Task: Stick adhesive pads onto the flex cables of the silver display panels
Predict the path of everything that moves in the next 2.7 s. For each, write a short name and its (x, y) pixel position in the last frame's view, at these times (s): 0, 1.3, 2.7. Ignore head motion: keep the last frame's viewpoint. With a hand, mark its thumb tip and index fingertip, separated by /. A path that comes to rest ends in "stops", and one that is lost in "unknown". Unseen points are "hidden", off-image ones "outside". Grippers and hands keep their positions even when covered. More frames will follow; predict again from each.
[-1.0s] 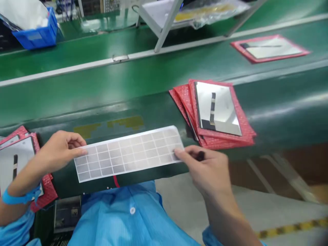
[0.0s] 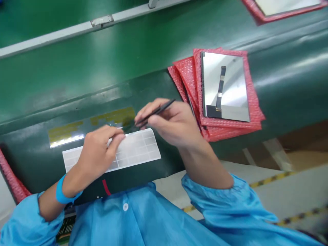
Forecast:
black tweezers: (153, 114) (144, 105) (142, 106)
left hand: (121, 134)/(124, 137) (121, 128)/(123, 122) (121, 128)/(124, 123)
right hand: (145, 118)/(143, 117) (136, 108)/(141, 108) (132, 108)/(140, 109)

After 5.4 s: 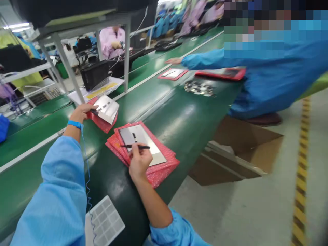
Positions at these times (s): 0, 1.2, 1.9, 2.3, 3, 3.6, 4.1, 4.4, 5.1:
black tweezers: (135, 146) (109, 180) (118, 189) (118, 188) (122, 184) (128, 183) (114, 196) (91, 216) (91, 216)
silver display panel on red bubble wrap: (104, 110) (111, 181) stops
small yellow tape piece: (117, 146) (99, 189) (117, 208) (117, 207) (125, 209) stops
small grey adhesive pad: hidden hidden hidden hidden hidden hidden hidden (95, 238) (94, 244)
left hand: (99, 95)/(101, 98) outside/(60, 223) (130, 239)/(124, 223) (131, 242)/(125, 222) (139, 238)/(121, 209) (138, 244)/(122, 209) outside/(106, 236) outside/(87, 233) outside/(88, 231)
right hand: (136, 142)/(137, 146) (104, 175)/(111, 177) (110, 190)/(120, 186) (110, 190)/(121, 189) (115, 186)/(122, 186) (121, 183)/(127, 181) (106, 201)/(114, 193) (83, 224)/(93, 213) (81, 224)/(96, 208)

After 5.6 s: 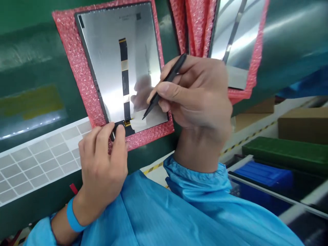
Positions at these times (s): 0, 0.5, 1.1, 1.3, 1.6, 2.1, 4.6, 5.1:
black tweezers: (164, 86) (154, 82) (155, 83) (155, 83) (155, 83) (156, 83) hidden outside
silver display panel on red bubble wrap: (123, 68) (123, 68) (123, 68) (123, 68) (123, 68) (123, 68) hidden outside
small grey adhesive pad: (137, 123) (131, 123) (131, 124) (131, 123) (131, 124) (132, 125) outside outside
right hand: (150, 84)/(163, 81) (133, 85)/(150, 86) (135, 87)/(151, 86) (135, 86)/(149, 84) (136, 87)/(154, 90) (141, 91)/(154, 89) unknown

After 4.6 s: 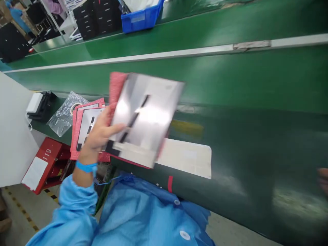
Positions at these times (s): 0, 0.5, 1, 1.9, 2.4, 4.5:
black tweezers: hidden (124, 132) (152, 113) (256, 112) (251, 112) outside
silver display panel on red bubble wrap: (145, 120) (95, 132) (92, 121) hidden hidden hidden
small grey adhesive pad: (118, 146) (86, 148) hidden hidden hidden hidden
left hand: (134, 121)/(126, 107) (82, 129)/(78, 129) (104, 112)/(98, 104) (196, 125)/(199, 121) (198, 127)/(202, 122) unknown

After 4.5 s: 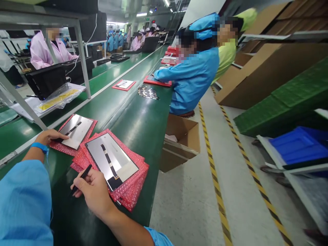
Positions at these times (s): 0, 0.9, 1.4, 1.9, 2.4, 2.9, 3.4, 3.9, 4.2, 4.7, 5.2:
black tweezers: (81, 180) (92, 225) (85, 238) (87, 236) (89, 234) (94, 226) (96, 224) (97, 225) outside outside outside
silver display panel on red bubble wrap: hidden (78, 230) (82, 222) stops
right hand: (70, 179)/(76, 182) (80, 229)/(91, 214) outside/(88, 234) (77, 245)/(89, 240) (76, 244)/(90, 236) (85, 230)/(90, 234) (87, 224)/(96, 229) (88, 223)/(97, 223) outside outside outside

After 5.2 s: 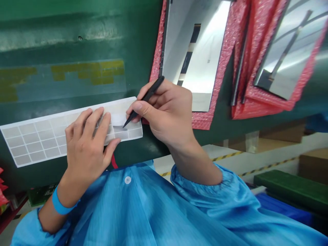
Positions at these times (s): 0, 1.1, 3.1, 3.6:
black tweezers: (144, 101) (228, 54) (232, 62) hidden
silver display panel on red bubble wrap: (194, 53) (194, 53) (189, 57) (9, 76)
small grey adhesive pad: (119, 128) (174, 98) hidden (33, 158)
left hand: (115, 138)/(109, 116) (156, 111)/(167, 93) (183, 61)/(151, 62) outside/(5, 120)
right hand: (130, 100)/(141, 101) (203, 53)/(217, 58) (218, 52)/(228, 58) unknown

